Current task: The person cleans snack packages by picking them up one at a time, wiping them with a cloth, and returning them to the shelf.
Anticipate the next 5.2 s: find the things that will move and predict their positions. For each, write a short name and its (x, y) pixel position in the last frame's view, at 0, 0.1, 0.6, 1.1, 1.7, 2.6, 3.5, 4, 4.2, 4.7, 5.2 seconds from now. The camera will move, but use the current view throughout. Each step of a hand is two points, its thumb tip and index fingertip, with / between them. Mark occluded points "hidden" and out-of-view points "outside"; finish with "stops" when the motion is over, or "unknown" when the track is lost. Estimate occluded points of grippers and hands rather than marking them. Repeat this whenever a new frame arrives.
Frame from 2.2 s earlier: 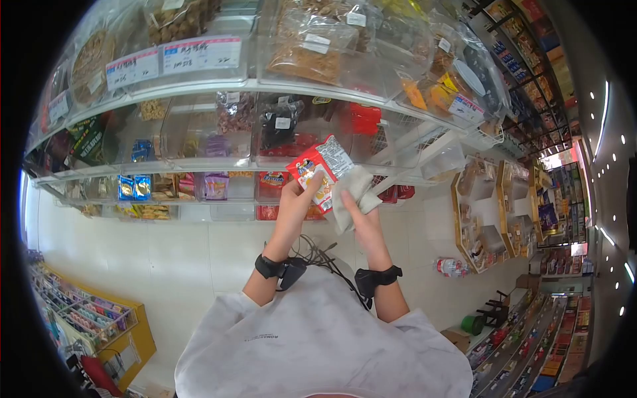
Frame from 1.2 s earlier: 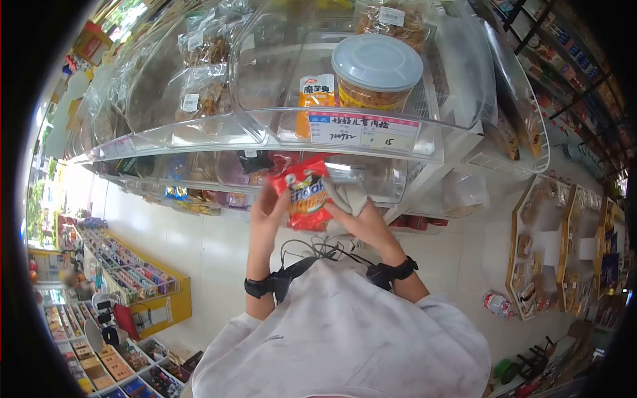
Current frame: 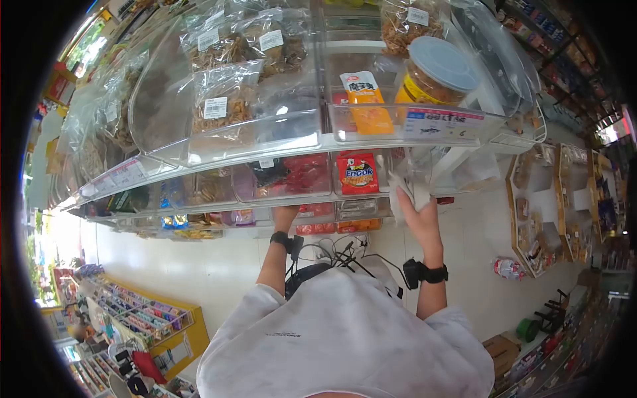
white cleaning cloth: (408, 193) (403, 217) (394, 267) (394, 268) (429, 290) (349, 300) (227, 310) (248, 311) (328, 290) (321, 334) (365, 328)
red Enaak snack packet: hidden hidden hidden (302, 210) (315, 228) (310, 291) (271, 258) (280, 285) (284, 296) (311, 308) (347, 273)
left hand: (299, 198)/(292, 195) (298, 198)/(292, 196) (293, 204)/(290, 199) (300, 220)/(295, 213) (310, 238)/(307, 234) (299, 314)/(296, 285) (275, 301)/(270, 277) (281, 320)/(271, 287) (282, 325)/(276, 300) (294, 317)/(333, 289) (320, 284)/(361, 277)
right hand: (401, 191)/(401, 182) (394, 213)/(395, 206) (387, 261)/(389, 256) (387, 271)/(388, 263) (428, 291)/(424, 282) (326, 303)/(328, 287) (237, 321)/(230, 297) (256, 319)/(254, 294) (328, 291)/(319, 266) (316, 341)/(319, 323) (360, 336)/(359, 324)

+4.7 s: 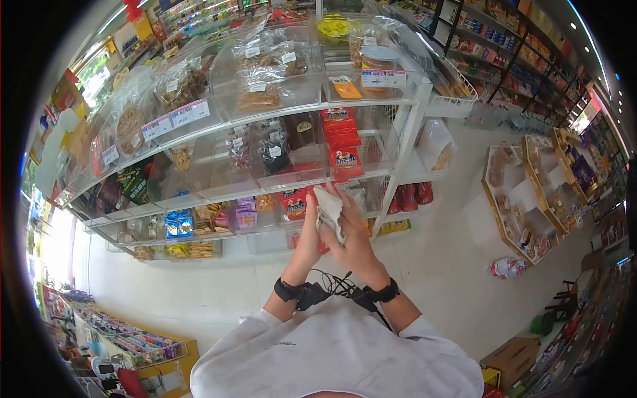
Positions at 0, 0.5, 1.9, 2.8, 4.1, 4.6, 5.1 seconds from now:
white cleaning cloth: (329, 211) (365, 218) (339, 181) (379, 173) (362, 154) (351, 154) (372, 193)
red Enaak snack packet: (318, 214) (338, 187) (292, 191) (368, 149) (345, 158) stops
left hand: (307, 196)/(335, 192) (325, 176)/(354, 174) (274, 187)/(283, 183) (294, 188)/(300, 185) (300, 203)/(297, 198) (300, 211)/(293, 206) (313, 202)/(312, 197)
right hand: (326, 221)/(327, 198) (363, 233)/(359, 206) (334, 182)/(332, 177) (374, 148)/(376, 152) (367, 161)/(365, 148) (346, 159)/(350, 155) (366, 186)/(368, 189)

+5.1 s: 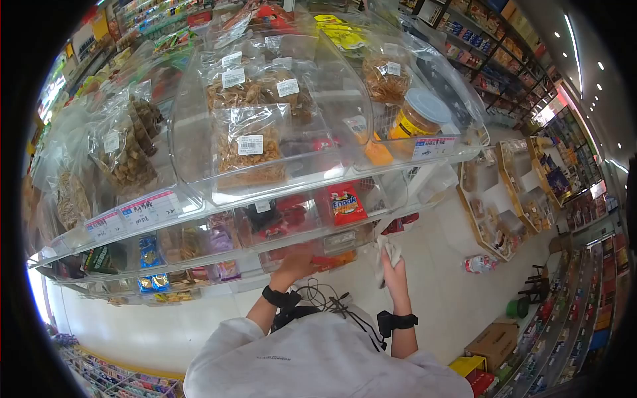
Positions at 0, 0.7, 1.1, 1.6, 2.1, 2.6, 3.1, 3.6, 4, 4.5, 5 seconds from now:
white cleaning cloth: (387, 256) (440, 277) (454, 281) (415, 278) (349, 286) (358, 284) (405, 278) (437, 256) (452, 246) (440, 255) (407, 255)
red Enaak snack packet: (321, 262) (415, 282) (436, 301) (386, 299) (368, 304) (352, 308) (386, 272) (425, 272) (432, 270) (431, 250) (384, 287)
left hand: (317, 264)/(314, 256) (420, 270)/(413, 267) (445, 297)/(442, 286) (389, 295)/(390, 278) (347, 300)/(350, 285) (358, 297)/(362, 280) (375, 271)/(361, 250) (438, 270)/(433, 263) (427, 259)/(427, 255) (435, 263)/(416, 249) (395, 290)/(389, 272)
right hand: (382, 250)/(380, 248) (435, 276)/(427, 273) (451, 284)/(446, 276) (409, 285)/(407, 274) (338, 295)/(347, 274) (356, 293)/(363, 271) (400, 279)/(399, 265) (431, 264)/(423, 249) (453, 253)/(441, 240) (434, 262)/(436, 251) (398, 263)/(397, 247)

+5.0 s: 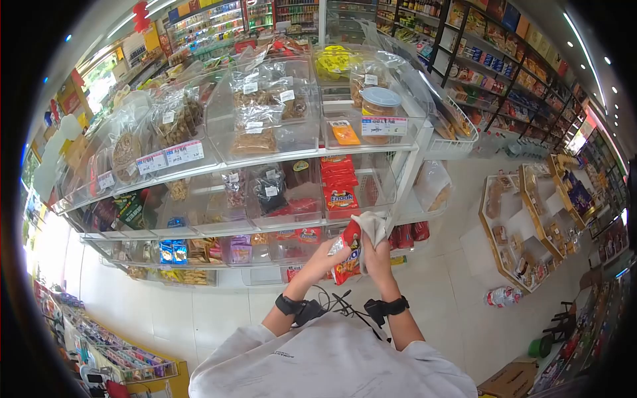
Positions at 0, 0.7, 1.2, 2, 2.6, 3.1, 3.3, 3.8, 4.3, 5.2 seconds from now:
white cleaning cloth: (373, 228) (330, 250) (307, 256) (298, 254) (309, 251) (348, 236) (372, 233) (401, 211) (362, 197) (370, 212)
red Enaak snack packet: (346, 252) (294, 236) (267, 221) (270, 226) (280, 228) (320, 221) (345, 218) (377, 196) (341, 192) (341, 195)
left hand: (349, 247)/(354, 240) (295, 235)/(296, 221) (260, 219)/(261, 212) (262, 226)/(262, 217) (273, 230)/(272, 222) (319, 222)/(314, 212) (335, 222)/(330, 218) (342, 223)/(350, 227) (287, 240)/(290, 239) (304, 243)/(306, 243)
right hand: (363, 232)/(365, 220) (318, 247)/(324, 237) (306, 243)/(310, 237) (285, 248)/(293, 237) (296, 247)/(303, 238) (338, 229)/(339, 223) (361, 227)/(360, 222) (393, 204)/(390, 201) (352, 190)/(354, 194) (363, 203)/(367, 207)

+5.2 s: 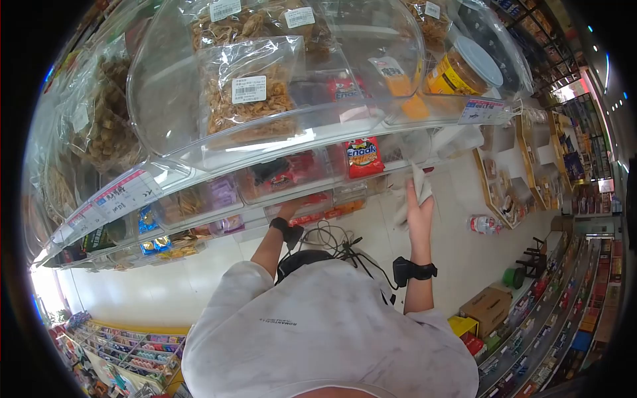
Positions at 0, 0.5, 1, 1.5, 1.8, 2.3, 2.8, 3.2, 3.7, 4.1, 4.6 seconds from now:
white cleaning cloth: (415, 191) (396, 197) (400, 193) (383, 194) (409, 177) (347, 175) (411, 196) (451, 210) (474, 225) (458, 229) (440, 225)
red Enaak snack packet: hidden (326, 231) (355, 224) (341, 221) (340, 197) (334, 211) (359, 195) (414, 177) (426, 197) (429, 195) (416, 185)
left hand: (306, 197)/(306, 194) (321, 223)/(325, 217) (354, 203)/(347, 205) (343, 202)/(342, 193) (330, 185)/(340, 178) (326, 175)/(346, 180) (328, 174)/(355, 173) (405, 190)/(397, 162) (459, 201)/(462, 197) (451, 200)/(453, 193) (448, 210)/(429, 186)
right hand: (410, 182)/(409, 180) (396, 190)/(394, 187) (399, 195)/(395, 184) (366, 203)/(372, 185) (381, 186)/(396, 168) (336, 185)/(334, 154) (411, 172)/(392, 160) (434, 205)/(438, 184) (465, 228)/(473, 203) (465, 217)/(456, 204) (444, 228)/(455, 208)

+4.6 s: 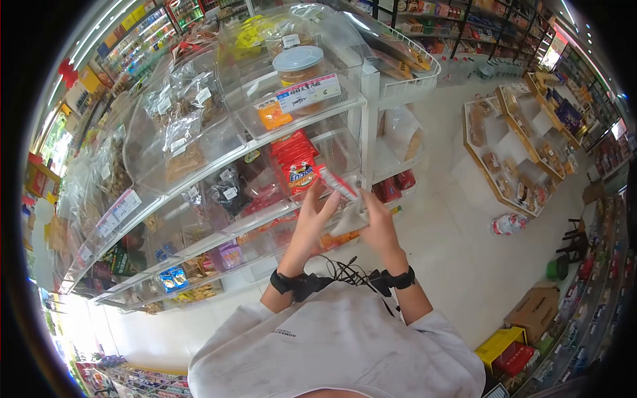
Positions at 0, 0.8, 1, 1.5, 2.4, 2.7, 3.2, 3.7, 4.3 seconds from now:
white cleaning cloth: (348, 211) (356, 212) (351, 215) (310, 212) (330, 172) (364, 182) (396, 213) (381, 245) (342, 218)
red Enaak snack packet: (336, 185) (317, 192) (313, 193) (316, 194) (302, 167) (303, 175) stops
left hand: (332, 190)/(325, 178) (309, 208)/(306, 184) (305, 219)/(299, 185) (309, 235)/(304, 203) (309, 228)/(313, 234) (284, 220)/(292, 217) (278, 211)/(280, 209) (283, 217)/(284, 215) (292, 232)/(291, 228)
right hand: (357, 214)/(358, 190) (338, 198)/(341, 198) (331, 200)/(335, 199) (290, 216)/(286, 194) (309, 168)/(317, 165) (353, 173)/(360, 159) (393, 206)/(394, 201) (378, 236)/(381, 231) (333, 216)/(332, 206)

